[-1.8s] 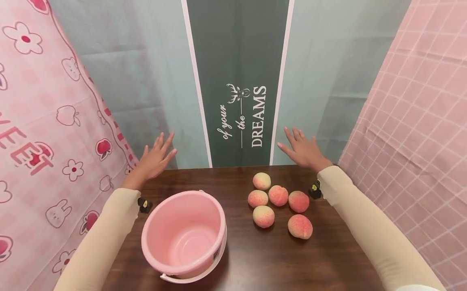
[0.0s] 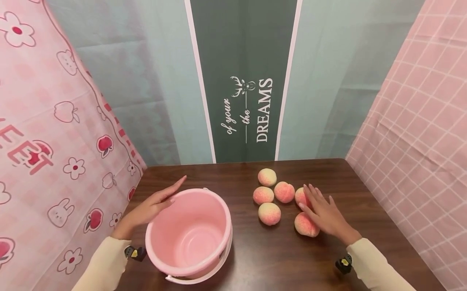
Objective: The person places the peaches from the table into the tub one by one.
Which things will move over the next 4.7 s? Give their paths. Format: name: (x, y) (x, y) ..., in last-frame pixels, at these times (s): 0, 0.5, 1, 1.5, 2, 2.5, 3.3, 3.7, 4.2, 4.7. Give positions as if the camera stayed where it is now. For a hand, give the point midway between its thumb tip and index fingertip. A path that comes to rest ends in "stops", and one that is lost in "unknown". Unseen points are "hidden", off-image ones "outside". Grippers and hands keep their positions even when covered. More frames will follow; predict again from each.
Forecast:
pink plastic bucket: (189, 234) (194, 225) (200, 204) (203, 191) (206, 191) (214, 187) (223, 187) stops
red and yellow peach: (306, 225) (306, 225) (306, 225) (306, 225) (306, 225) (306, 225) (307, 224) (308, 219) (300, 200) (280, 183)
left hand: (182, 191) (183, 190) (182, 176) (180, 168) (190, 166) (199, 164) (209, 163) stops
right hand: (309, 198) (309, 202) (311, 204) (312, 204) (316, 207) (315, 212) (313, 226) (314, 221) (306, 201) (286, 184)

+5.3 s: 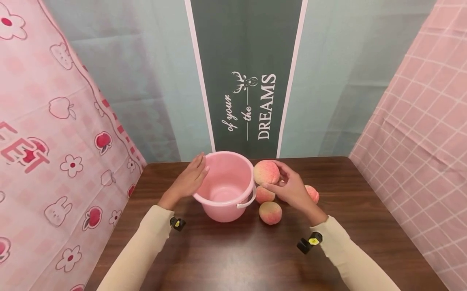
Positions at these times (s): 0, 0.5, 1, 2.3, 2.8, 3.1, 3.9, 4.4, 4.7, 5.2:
red and yellow peach: (266, 173) (261, 171) (254, 170) (237, 173) (236, 172) (235, 174) (223, 197) stops
right hand: (272, 174) (265, 172) (257, 170) (237, 174) (236, 174) (236, 176) (235, 177) (242, 178) (247, 178) (256, 180)

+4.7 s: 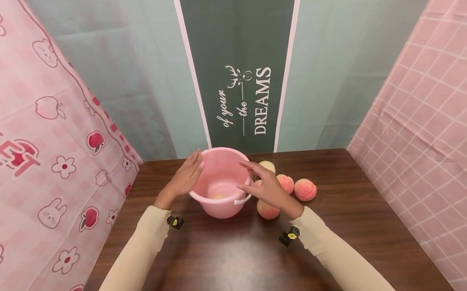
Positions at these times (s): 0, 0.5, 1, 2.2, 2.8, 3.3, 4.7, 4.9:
right hand: (243, 175) (251, 177) (263, 180) (290, 183) (301, 184) (307, 184) (312, 190) (311, 190)

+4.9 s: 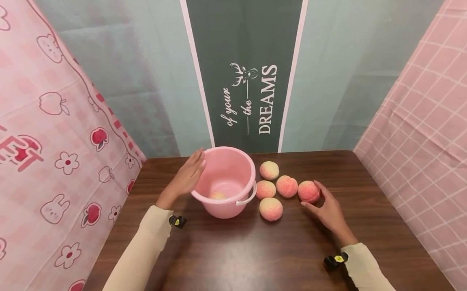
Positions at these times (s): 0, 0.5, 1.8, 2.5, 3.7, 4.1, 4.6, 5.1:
red and yellow peach: (309, 192) (309, 191) (309, 191) (314, 190) (310, 183) (305, 180) (300, 177) (291, 171)
right hand: (315, 193) (316, 193) (316, 194) (323, 192) (319, 184) (314, 181) (309, 177) (301, 171)

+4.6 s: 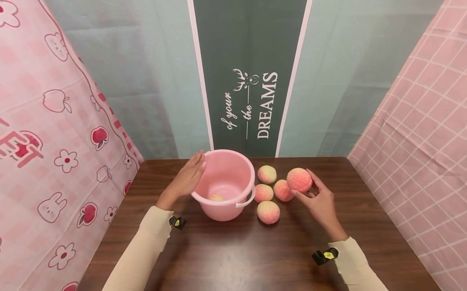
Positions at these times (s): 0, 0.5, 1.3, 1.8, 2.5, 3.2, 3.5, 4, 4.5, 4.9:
red and yellow peach: (299, 180) (291, 174) (275, 164) (270, 161) (253, 166) (246, 166) (243, 168) (239, 168) (237, 168) (234, 169)
right hand: (307, 181) (299, 175) (285, 165) (278, 163) (262, 168) (255, 169) (251, 168) (247, 169) (244, 170) (241, 170)

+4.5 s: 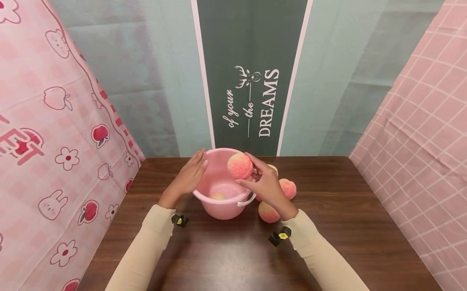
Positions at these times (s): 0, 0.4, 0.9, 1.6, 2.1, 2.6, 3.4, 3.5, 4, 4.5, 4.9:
red and yellow peach: (240, 166) (237, 167) (236, 170) (224, 186) stops
right hand: (246, 168) (242, 169) (240, 170) (239, 170) (242, 171) (249, 173) (260, 180) (261, 182) (267, 189) (274, 197) (277, 199)

